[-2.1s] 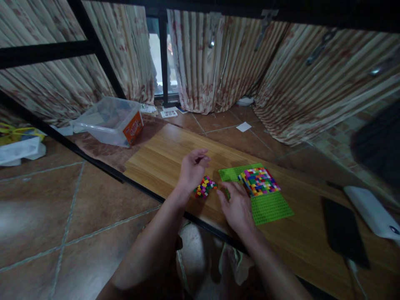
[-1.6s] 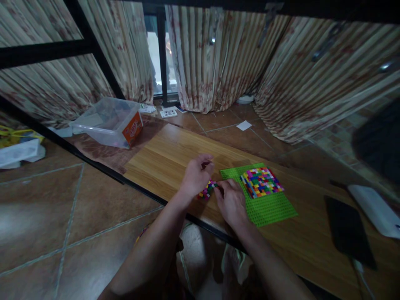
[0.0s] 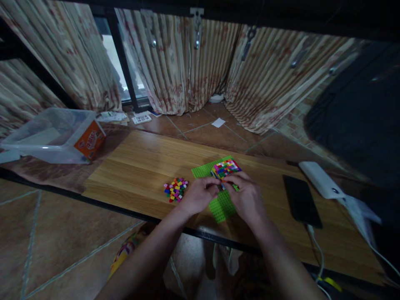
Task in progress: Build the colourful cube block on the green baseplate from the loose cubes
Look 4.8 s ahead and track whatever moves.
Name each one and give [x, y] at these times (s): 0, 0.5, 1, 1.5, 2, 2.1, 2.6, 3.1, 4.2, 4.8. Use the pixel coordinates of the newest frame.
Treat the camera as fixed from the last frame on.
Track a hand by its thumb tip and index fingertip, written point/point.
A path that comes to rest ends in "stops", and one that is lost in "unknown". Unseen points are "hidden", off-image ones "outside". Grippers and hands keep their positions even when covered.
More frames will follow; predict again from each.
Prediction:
small dark building cube: [221, 183] [223, 183] [222, 182] [229, 176] [216, 185] [215, 185] [217, 182] [218, 183] [230, 180] [231, 183]
left hand: [219, 188]/[226, 187] [220, 188]/[227, 189] [218, 187]/[227, 189] [215, 186]/[220, 181] [218, 185]/[222, 172] [219, 186]/[222, 172] [221, 182]/[220, 170] [223, 183]/[220, 173] [221, 188]/[224, 187] [219, 188]/[223, 187]
right hand: [226, 181]/[221, 181] [225, 181]/[223, 184] [226, 181]/[223, 188] [232, 179]/[228, 177] [219, 186]/[212, 181] [218, 187]/[212, 181] [220, 185]/[213, 182] [222, 185]/[216, 183] [232, 181]/[229, 177] [231, 181]/[234, 179]

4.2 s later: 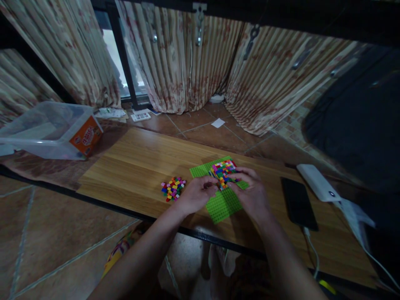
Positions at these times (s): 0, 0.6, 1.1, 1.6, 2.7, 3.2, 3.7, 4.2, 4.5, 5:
small yellow building cube: hidden hidden hidden hidden hidden [200, 174] [238, 173] [225, 182] [226, 183] [226, 180]
left hand: [219, 189]/[222, 188] [217, 189]/[221, 188] [207, 178]/[209, 174] [183, 160]/[182, 157] [181, 162]/[180, 160] [195, 169]/[200, 173] [214, 180]/[213, 181] [224, 188]/[224, 187] stops
right hand: [230, 182]/[228, 178] [229, 182]/[232, 180] [233, 180]/[237, 179] [198, 198]/[194, 200] [178, 188]/[175, 191] [202, 176]/[198, 175] [238, 175]/[235, 174] [228, 183]/[224, 182] [230, 181]/[228, 179] [228, 177]/[229, 178]

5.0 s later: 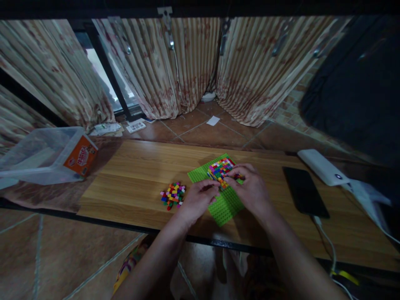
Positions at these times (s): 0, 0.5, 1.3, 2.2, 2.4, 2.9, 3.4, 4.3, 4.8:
left hand: [223, 188]/[223, 186] [212, 177]/[216, 182] [205, 171]/[214, 182] [219, 184]/[219, 186] [221, 186]/[220, 188] [225, 191]/[225, 188] [226, 192]/[225, 189] [189, 170]/[189, 168] [174, 165]/[174, 165]
right hand: [226, 176]/[228, 177] [227, 177]/[227, 179] [207, 192]/[205, 193] [225, 182]/[222, 184] [226, 182]/[222, 184] [226, 180]/[224, 182] [225, 179]/[225, 181] [226, 177]/[226, 179] [185, 206]/[185, 206]

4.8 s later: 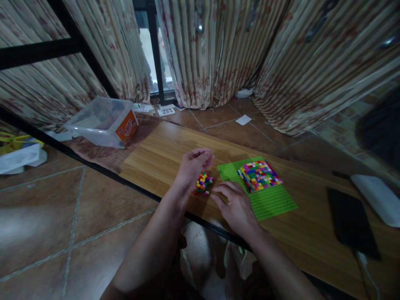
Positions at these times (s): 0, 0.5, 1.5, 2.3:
small pale pink building cube: hidden hidden [237, 181] [281, 178]
left hand: [213, 153]/[212, 153] [210, 154]/[211, 154] [241, 181]/[238, 177] [246, 180]/[244, 176]
right hand: [213, 194]/[212, 195] [205, 194]/[203, 194] [236, 184]/[233, 182] [282, 180]/[278, 178]

